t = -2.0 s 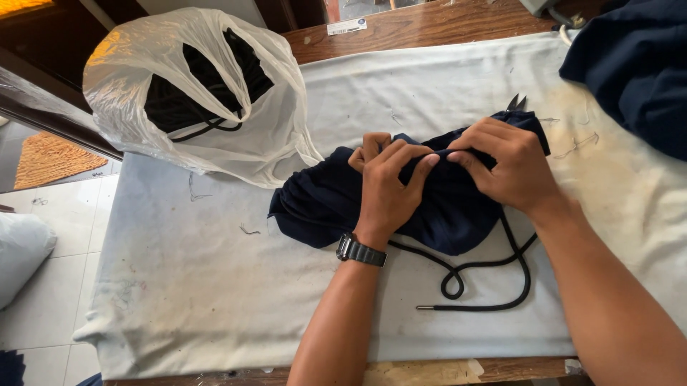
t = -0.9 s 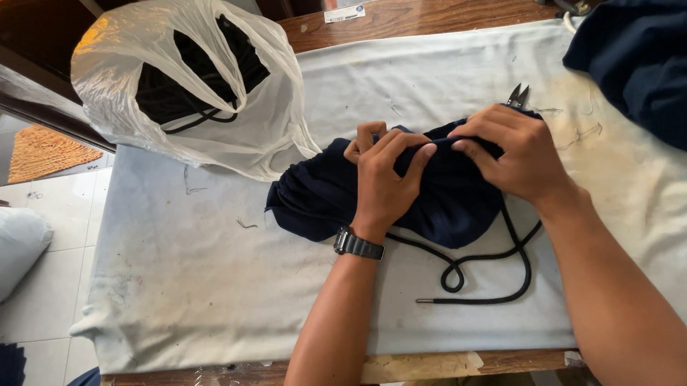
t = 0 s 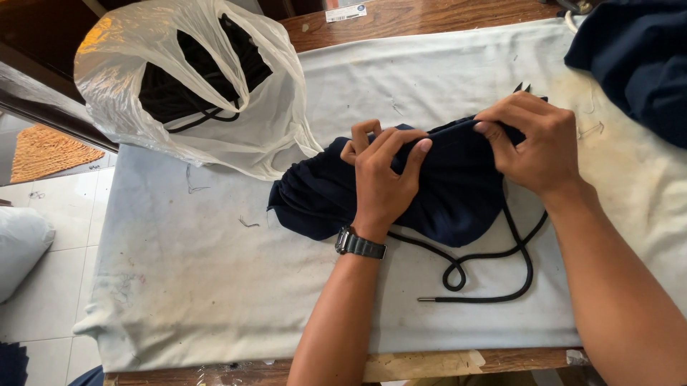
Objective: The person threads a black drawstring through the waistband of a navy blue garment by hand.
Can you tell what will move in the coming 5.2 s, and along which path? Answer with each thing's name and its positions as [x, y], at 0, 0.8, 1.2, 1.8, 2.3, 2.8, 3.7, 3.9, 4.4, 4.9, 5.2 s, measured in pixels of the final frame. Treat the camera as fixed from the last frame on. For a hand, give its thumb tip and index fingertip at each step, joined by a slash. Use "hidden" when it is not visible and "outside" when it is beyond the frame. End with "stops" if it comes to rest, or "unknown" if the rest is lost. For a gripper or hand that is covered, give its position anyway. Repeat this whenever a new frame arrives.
navy blue garment: [429, 188] [498, 166] [468, 175] [420, 193] [409, 195] [416, 195] stops
black drawstring: [481, 256] [483, 253] [477, 255] [466, 248] [461, 254] [467, 256] [470, 259] stops
left hand: [428, 143]/[424, 141] [297, 138]/[339, 165] [302, 144]/[324, 164] [416, 173]/[407, 154] [385, 157]/[403, 162] [405, 164]/[407, 166] [413, 169]/[414, 169] [410, 164]/[413, 166] [409, 164]/[410, 168] [413, 166]/[414, 164] [414, 171]/[413, 167]
right hand: [477, 116]/[480, 121] [684, 63]/[676, 68] [611, 81]/[599, 91] [408, 159]/[403, 167] [409, 166]/[411, 160] [409, 175]/[410, 167] [414, 174]/[415, 169] [419, 165]/[416, 165] [419, 164]/[415, 159] [421, 162]/[418, 162] [420, 166]/[420, 166]

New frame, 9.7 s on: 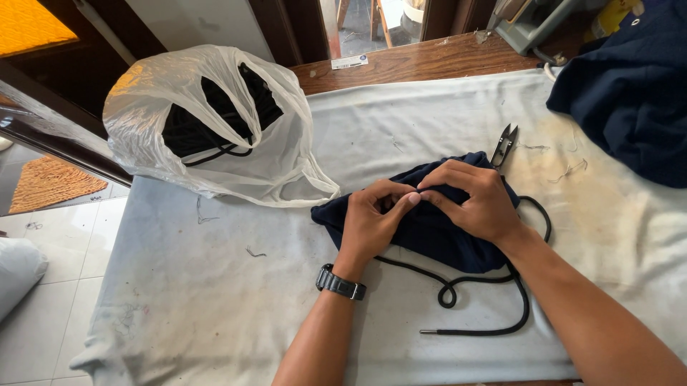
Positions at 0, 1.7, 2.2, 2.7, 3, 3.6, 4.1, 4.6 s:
navy blue garment: [422, 216] [467, 208] [466, 204] [457, 201] [468, 205] stops
black drawstring: [476, 280] [507, 270] stops
left hand: [415, 191]/[415, 186] [448, 182]/[446, 181] [447, 175]/[448, 172] [442, 174]/[443, 178] [443, 178]/[442, 188] stops

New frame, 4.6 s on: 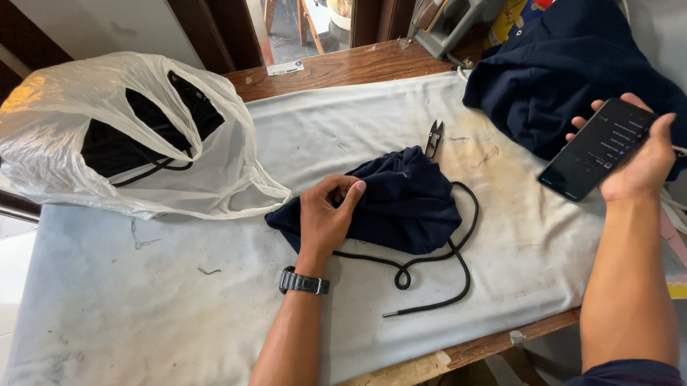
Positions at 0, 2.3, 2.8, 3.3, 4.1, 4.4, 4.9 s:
navy blue garment: [385, 205] [400, 203] [404, 204] [394, 212] stops
black smartphone: [598, 149] hidden hidden [590, 157] [602, 143] [592, 142] [584, 141]
left hand: [361, 182]/[362, 191] [376, 178]/[375, 174] [379, 177]/[378, 175] [370, 184]/[369, 186] [371, 185]/[371, 195] stops

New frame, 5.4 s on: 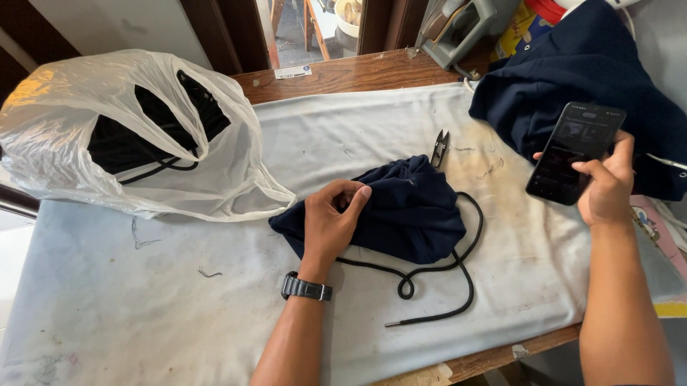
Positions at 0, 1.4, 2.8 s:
black smartphone: [575, 153] [608, 148] [610, 146]
right hand: [576, 166]/[599, 134] [621, 152]/[621, 136] [642, 142]/[632, 125]

